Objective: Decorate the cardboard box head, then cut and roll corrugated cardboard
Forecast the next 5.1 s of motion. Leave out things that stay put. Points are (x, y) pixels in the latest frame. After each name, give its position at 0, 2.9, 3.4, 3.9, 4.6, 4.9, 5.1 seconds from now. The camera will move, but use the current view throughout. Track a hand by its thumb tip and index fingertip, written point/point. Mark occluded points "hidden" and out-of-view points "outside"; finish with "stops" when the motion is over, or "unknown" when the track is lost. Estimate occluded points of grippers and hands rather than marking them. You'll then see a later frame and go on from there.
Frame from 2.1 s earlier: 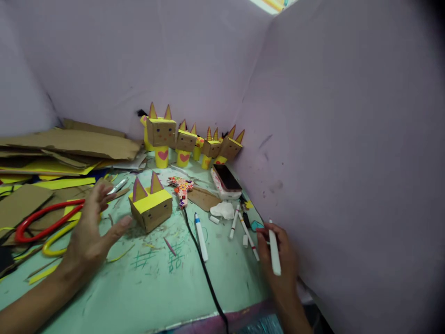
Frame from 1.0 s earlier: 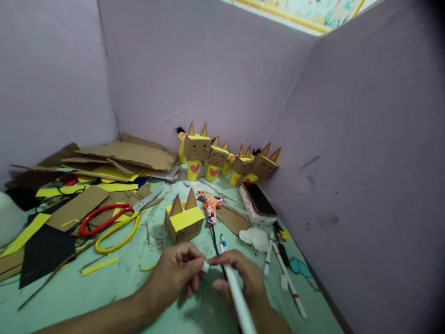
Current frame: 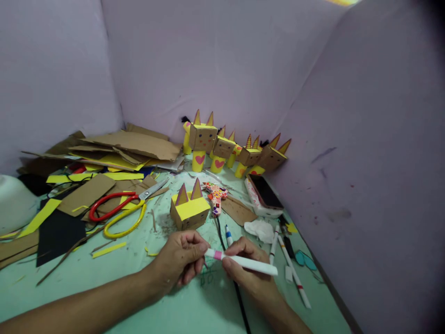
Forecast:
cardboard box head with pointed ears: (190, 211) (192, 209) (194, 210) (193, 209) (195, 217) (197, 218) (199, 218)
white marker with pink band: (245, 263) (299, 263) stops
white marker with blue band: (230, 244) (230, 244) (230, 244) (238, 260) (251, 241) (255, 247) (252, 247)
small white marker cap: (209, 252) (287, 239) (291, 237) stops
left hand: (214, 242)/(205, 253) (182, 208)/(179, 197) (184, 209)/(181, 198) (184, 208)/(181, 198) (186, 213)/(182, 202) (193, 220)/(188, 206) (200, 224)/(195, 204)
right hand: (221, 257)/(227, 262) (317, 294)/(311, 300) (238, 247)/(229, 250) (245, 250)/(239, 252) (202, 243)/(221, 217) (204, 243)/(221, 223) (206, 242)/(220, 223)

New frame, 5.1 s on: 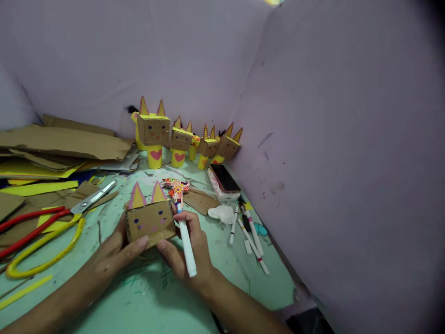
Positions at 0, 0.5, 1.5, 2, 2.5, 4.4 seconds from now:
white marker with blue band: (186, 242) (220, 219) (183, 248) (181, 250) stops
left hand: (150, 228)/(149, 207) (145, 227)/(138, 204) unknown
right hand: (159, 245)/(175, 221) (206, 208)/(194, 209) (162, 235)/(165, 240) (161, 237)/(165, 241) (163, 237)/(167, 242) (160, 234)/(165, 241)

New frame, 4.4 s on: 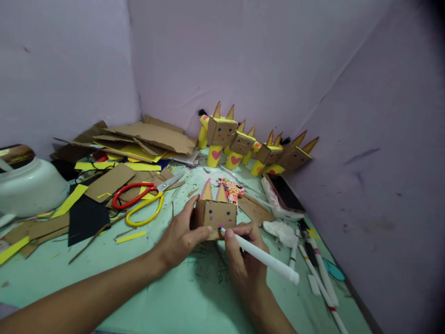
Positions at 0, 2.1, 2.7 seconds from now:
white marker with blue band: (260, 255) (260, 247) (282, 247)
right hand: (227, 230)/(230, 238) (229, 226)/(232, 235) (251, 220)/(251, 229)

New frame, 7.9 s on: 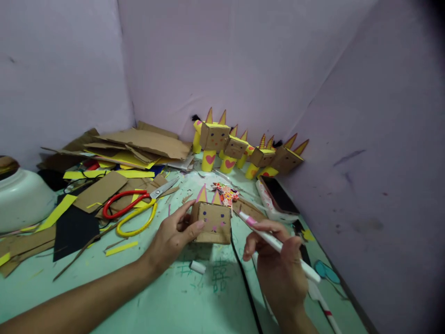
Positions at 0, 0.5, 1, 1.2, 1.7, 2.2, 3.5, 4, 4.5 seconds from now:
white marker with pink band: (280, 247) (263, 259) (264, 267) (261, 262) (268, 261) (261, 268) (256, 262) stops
right hand: (298, 238)/(257, 231) (231, 231)/(234, 237) (229, 239)/(229, 243) (227, 238)/(228, 244) (230, 240)/(226, 238) (229, 238)/(229, 242) (224, 237)/(224, 243) stops

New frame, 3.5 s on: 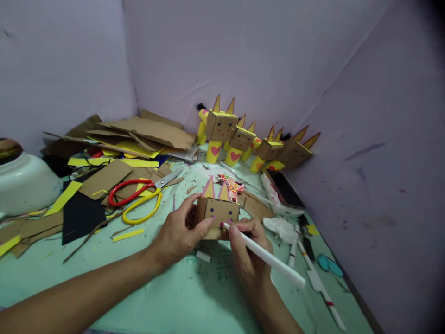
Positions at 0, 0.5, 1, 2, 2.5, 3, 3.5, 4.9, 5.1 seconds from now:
white marker with pink band: (264, 253) (263, 254) (262, 254) (279, 256) (262, 255) (263, 253) (266, 256) (263, 254) (261, 254)
right hand: (230, 227)/(230, 233) (230, 228)/(230, 234) (229, 229)/(229, 236) (245, 227)/(244, 233) (230, 229)/(230, 235) (230, 227)/(229, 234) (233, 227)/(232, 236) (231, 229)/(230, 236) (229, 229)/(229, 235)

